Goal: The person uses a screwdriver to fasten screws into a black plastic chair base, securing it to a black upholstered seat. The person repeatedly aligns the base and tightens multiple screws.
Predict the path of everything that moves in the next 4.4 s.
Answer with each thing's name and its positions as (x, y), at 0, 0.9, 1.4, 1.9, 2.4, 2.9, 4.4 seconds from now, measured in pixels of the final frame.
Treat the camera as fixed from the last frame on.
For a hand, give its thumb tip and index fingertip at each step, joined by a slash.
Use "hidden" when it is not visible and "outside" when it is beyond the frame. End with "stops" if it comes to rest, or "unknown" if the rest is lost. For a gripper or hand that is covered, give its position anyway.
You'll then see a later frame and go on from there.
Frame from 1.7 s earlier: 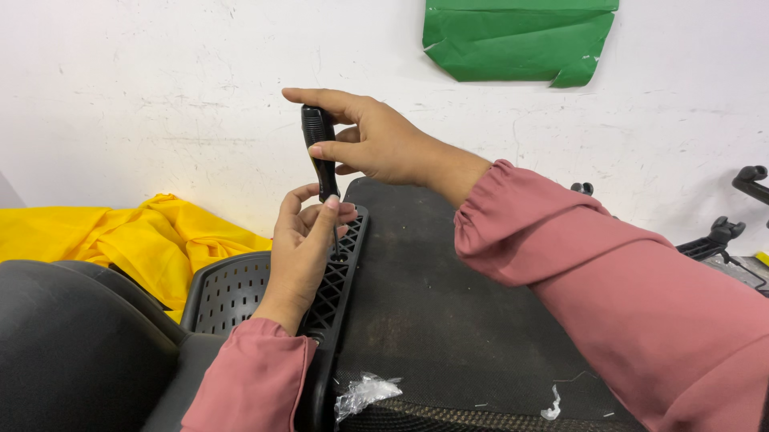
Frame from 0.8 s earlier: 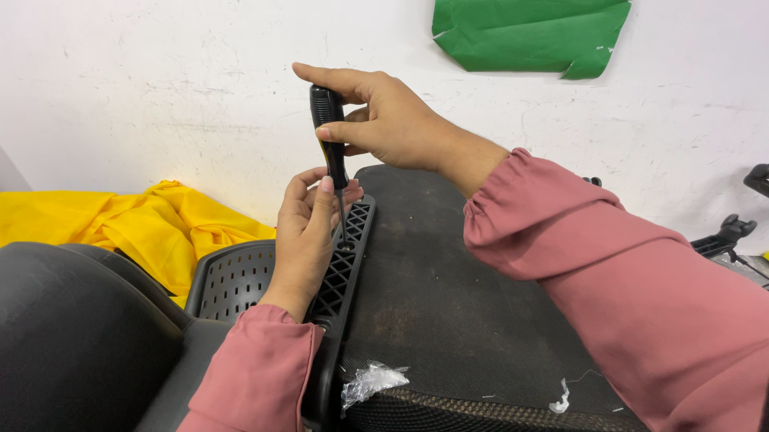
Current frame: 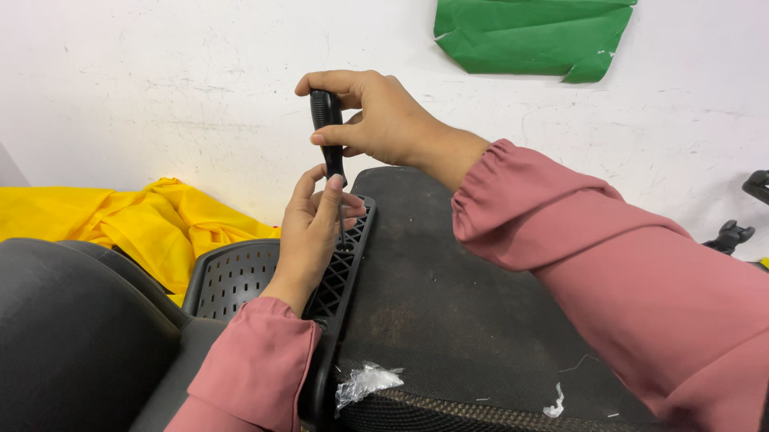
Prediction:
left hand: (336, 178)/(337, 169) (312, 178)/(343, 181) (305, 169)/(342, 206) (295, 166)/(325, 208) (310, 162)/(333, 206) (291, 162)/(327, 176) (354, 158)/(339, 162)
right hand: (319, 142)/(301, 93) (295, 144)/(287, 105) (294, 121)/(303, 89) (290, 129)/(274, 100) (297, 118)/(303, 83) (299, 122)/(277, 94) (330, 107)/(318, 87)

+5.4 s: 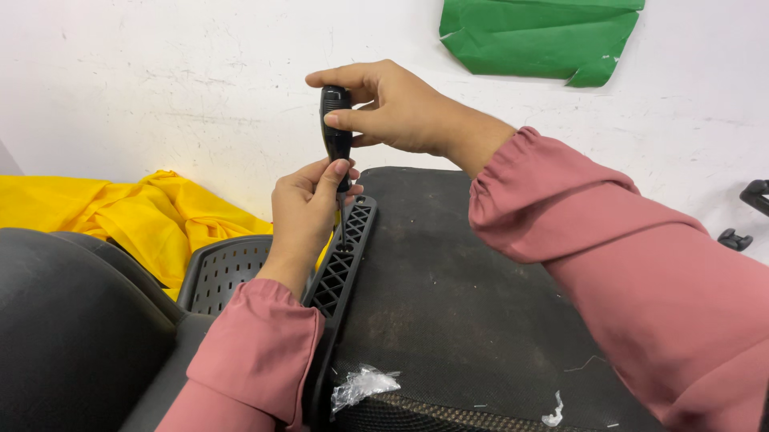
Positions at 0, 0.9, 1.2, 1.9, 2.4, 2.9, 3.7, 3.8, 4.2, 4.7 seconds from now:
black-handled screwdriver: (339, 154) (343, 154) (369, 155) (407, 133) (364, 140) (360, 139) (355, 140) (353, 140) stops
left hand: (340, 161)/(354, 167) (335, 155)/(359, 167) (327, 140)/(350, 161) (365, 234)/(366, 256) (352, 200)/(317, 229) (374, 163)/(351, 164) (367, 164)/(346, 162) (366, 164)/(346, 163) (363, 161)/(344, 162) (360, 157)/(340, 152)
right hand: (328, 121)/(305, 80) (324, 117)/(326, 75) (370, 140)/(379, 67) (408, 119)/(428, 56) (357, 132)/(359, 73) (355, 132)/(353, 79) (348, 132)/(341, 73) (347, 134)/(339, 71) (344, 124)/(333, 69) (343, 112)/(328, 75)

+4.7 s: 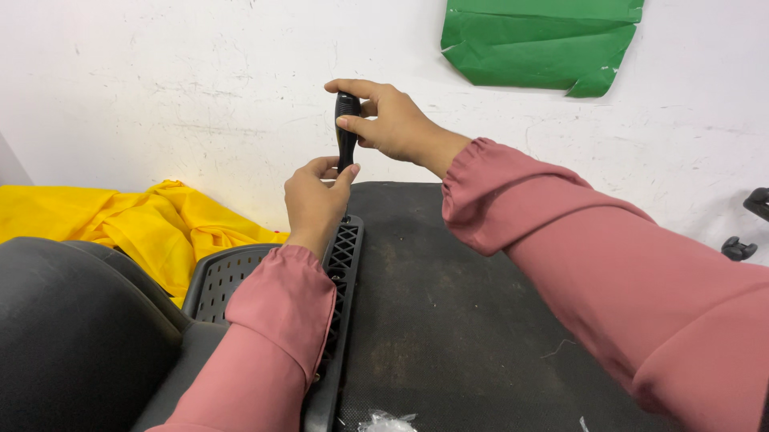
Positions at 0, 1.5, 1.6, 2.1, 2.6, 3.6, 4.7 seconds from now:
right hand: (341, 123)/(326, 88) (339, 106)/(339, 80) (344, 103)/(339, 81) (336, 108)/(331, 89) (335, 111)/(332, 87) (330, 113)/(336, 86) (340, 106)/(332, 84)

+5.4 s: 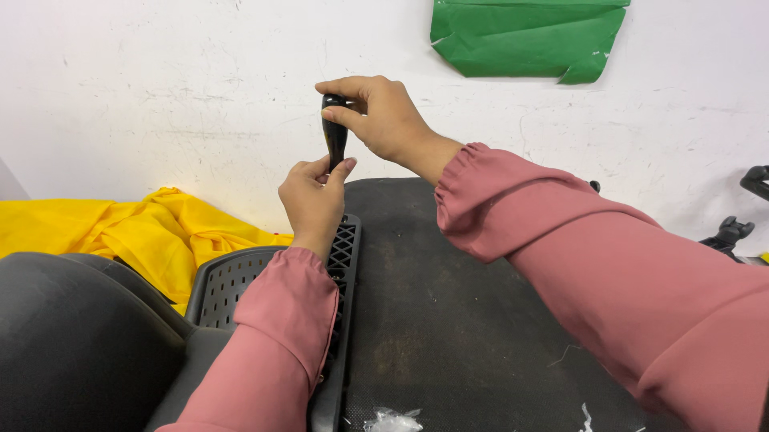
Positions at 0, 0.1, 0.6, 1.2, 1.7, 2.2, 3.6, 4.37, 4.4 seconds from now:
left hand: (351, 161)/(339, 159) (351, 162)/(339, 162) (347, 162)/(340, 158) (368, 170)/(341, 160) (349, 164)/(340, 154) (346, 160)/(332, 149) (349, 148)/(336, 159) (352, 153)/(329, 153) (354, 154)/(327, 154)
right hand: (329, 115)/(321, 88) (330, 114)/(323, 89) (322, 115)/(321, 92) (340, 118)/(320, 91) (324, 120)/(317, 91) (333, 106)/(319, 64) (328, 119)/(314, 90) (328, 104)/(317, 77) (329, 105)/(318, 79)

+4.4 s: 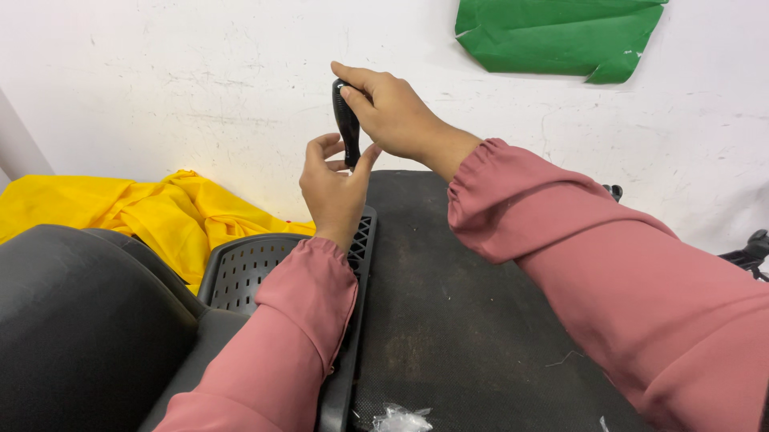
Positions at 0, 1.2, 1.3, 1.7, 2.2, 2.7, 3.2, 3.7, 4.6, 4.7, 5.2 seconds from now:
left hand: (371, 146)/(344, 146) (375, 152)/(355, 148) (374, 151)/(358, 147) (367, 153)/(361, 142) (378, 154)/(358, 148) (367, 152)/(359, 153) (374, 155)/(357, 146) (379, 157)/(352, 155) (374, 158)/(359, 147) stops
right hand: (349, 95)/(338, 69) (350, 102)/(345, 69) (349, 101)/(341, 69) (345, 106)/(351, 77) (337, 107)/(325, 83) (339, 111)/(324, 84) (347, 99)/(336, 64) (352, 108)/(336, 71) (360, 109)/(353, 65) (363, 111)/(357, 71) (362, 103)/(358, 59)

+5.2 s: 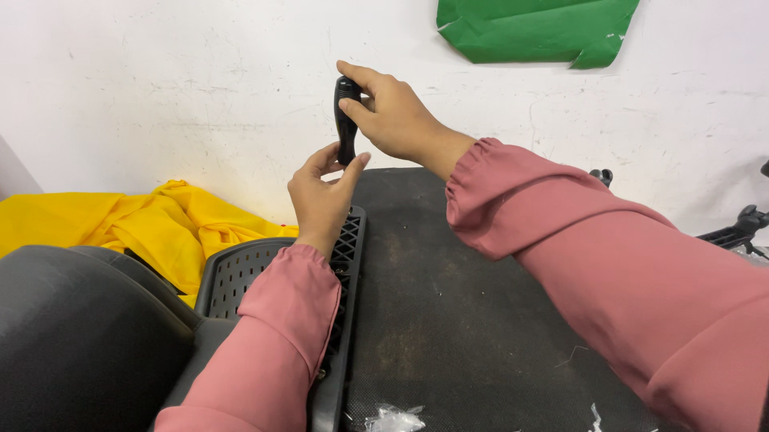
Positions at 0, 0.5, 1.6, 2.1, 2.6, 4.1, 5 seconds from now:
left hand: (361, 156)/(344, 144) (354, 154)/(348, 143) (355, 155)/(340, 143) (356, 160)/(339, 149) (353, 155)/(337, 149) (346, 151)/(350, 149) (350, 144)/(365, 144)
right hand: (345, 105)/(339, 62) (331, 116)/(328, 79) (336, 108)/(322, 60) (332, 111)/(323, 72) (338, 104)/(327, 64) (330, 108)/(319, 67) (346, 101)/(344, 69)

